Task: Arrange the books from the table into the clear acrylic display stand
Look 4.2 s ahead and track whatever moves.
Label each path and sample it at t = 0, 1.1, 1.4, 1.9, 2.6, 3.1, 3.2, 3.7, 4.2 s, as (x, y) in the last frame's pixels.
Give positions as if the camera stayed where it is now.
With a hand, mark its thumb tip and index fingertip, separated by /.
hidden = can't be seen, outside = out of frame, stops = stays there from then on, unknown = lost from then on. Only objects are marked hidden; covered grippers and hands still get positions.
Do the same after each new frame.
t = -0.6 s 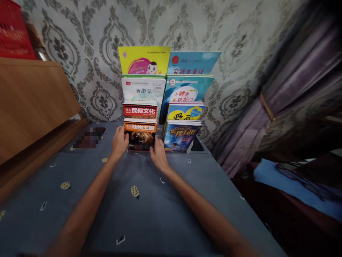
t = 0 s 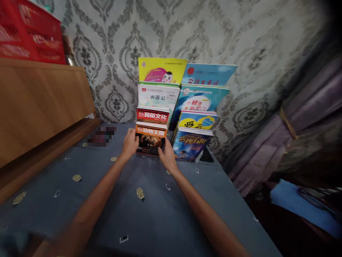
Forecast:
red-topped book with Great Wall cover (名胜典故): (99, 136) (97, 138) (98, 137) (101, 155) (108, 167) (128, 191) (134, 193) (137, 193) (137, 193)
left hand: (136, 137)/(139, 132) (107, 143)/(102, 141) (111, 144)/(110, 141) (111, 149)/(109, 151) (113, 157)/(112, 150) (131, 175)/(132, 164) (135, 176)/(135, 166) (137, 176)/(138, 166) (137, 181)/(139, 171)
right hand: (159, 147)/(163, 135) (154, 171)/(152, 161) (154, 172)/(150, 165) (153, 172)/(149, 167) (151, 173)/(147, 169) (144, 177)/(139, 171) (143, 178)/(139, 171) (145, 177)/(145, 168) (145, 178)/(144, 168)

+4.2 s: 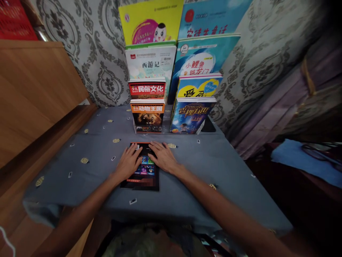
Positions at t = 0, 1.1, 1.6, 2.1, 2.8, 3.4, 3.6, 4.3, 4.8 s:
red-topped book with Great Wall cover (名胜典故): (142, 166) (144, 186) (138, 169) (148, 139) (150, 141) (148, 151) (147, 151) (147, 156) (147, 155)
left hand: (141, 157)/(142, 148) (131, 209)/(149, 193) (127, 172)/(122, 149) (133, 139)/(137, 142) (131, 122)/(138, 125) (133, 125)/(137, 130) (134, 128)/(135, 131) (137, 148)/(138, 143) (141, 144)/(146, 141)
right hand: (149, 154)/(147, 146) (161, 216)/(151, 182) (163, 171)/(151, 165) (160, 143)/(161, 149) (165, 130)/(160, 135) (164, 129)/(160, 133) (165, 133)/(162, 135) (164, 146)/(158, 142) (165, 146)/(159, 142)

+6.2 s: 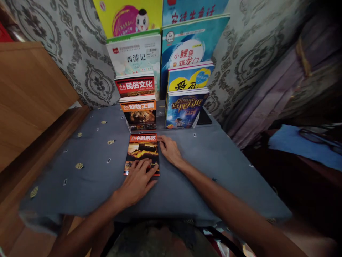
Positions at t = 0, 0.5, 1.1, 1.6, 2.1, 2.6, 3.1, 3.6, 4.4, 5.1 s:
red-topped book with Great Wall cover (名胜典故): (143, 153) (142, 154) (143, 155) (143, 153) (144, 153) (143, 153) (137, 152) (132, 149) (133, 150) (138, 156)
left hand: (156, 178)/(159, 167) (150, 176)/(156, 168) (138, 177)/(137, 170) (147, 171)/(147, 163) (148, 164)/(146, 161) (143, 152)/(142, 143) (144, 169)/(149, 153) (149, 158)/(147, 152) (147, 156)/(147, 154) (129, 157)/(127, 153)
right hand: (161, 143)/(155, 138) (160, 143)/(154, 139) (160, 143)/(154, 139) (161, 143)/(155, 139) (161, 143)/(155, 139) (161, 139)/(156, 132) (161, 137)/(157, 136) (158, 139)/(154, 142) (155, 142)/(152, 150) (153, 146)/(146, 144)

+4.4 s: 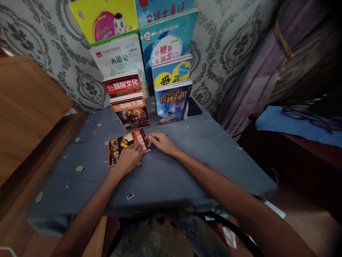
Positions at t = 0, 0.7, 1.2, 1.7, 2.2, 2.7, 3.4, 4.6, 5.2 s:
red-topped book with Great Wall cover (名胜典故): (128, 147) (134, 152) (133, 151) (132, 151) (134, 153) (134, 154) (133, 139) (135, 140) (127, 118)
left hand: (143, 151)/(143, 149) (126, 155)/(124, 151) (143, 172)/(143, 163) (140, 168)/(141, 165) (127, 147)/(124, 140) (121, 144)/(121, 138) (108, 126)/(120, 127) (121, 146)/(123, 147) (112, 117)/(114, 115)
right hand: (148, 137)/(146, 145) (147, 141)/(141, 141) (145, 150)/(139, 150) (145, 157)/(140, 157) (137, 144)/(137, 137) (139, 152)/(138, 143) (148, 122)/(143, 130) (153, 141)/(147, 139) (143, 113)/(138, 111)

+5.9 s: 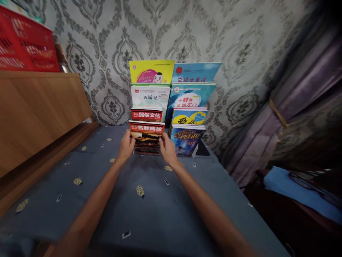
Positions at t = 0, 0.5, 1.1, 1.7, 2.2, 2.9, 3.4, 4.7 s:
left hand: (134, 137)/(135, 137) (134, 139)/(134, 133) (131, 134)/(134, 120) (132, 137)/(134, 122) (143, 135)/(150, 123) (149, 136)/(157, 124) (135, 140)/(134, 132) (135, 137)/(136, 134)
right hand: (160, 139)/(157, 137) (161, 139)/(158, 139) (161, 140)/(158, 137) (161, 147)/(159, 146) (161, 148)/(159, 146) (161, 147)/(159, 144) (160, 148)/(158, 146) (160, 148)/(157, 149)

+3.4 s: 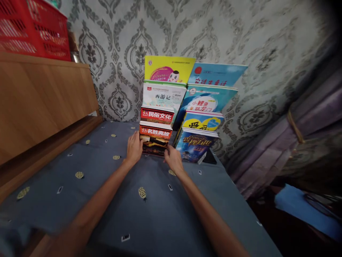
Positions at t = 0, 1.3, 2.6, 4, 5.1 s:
red-topped book with Great Wall cover (名胜典故): (155, 141) (156, 140) (154, 140) (156, 140) (167, 141)
left hand: (141, 139)/(141, 131) (141, 136)/(142, 133) (145, 128)/(143, 124) (144, 129)/(147, 120) (161, 138)/(164, 130)
right hand: (166, 150)/(163, 148) (166, 150)/(162, 151) (166, 137)/(169, 125) (169, 135)/(169, 121) outside

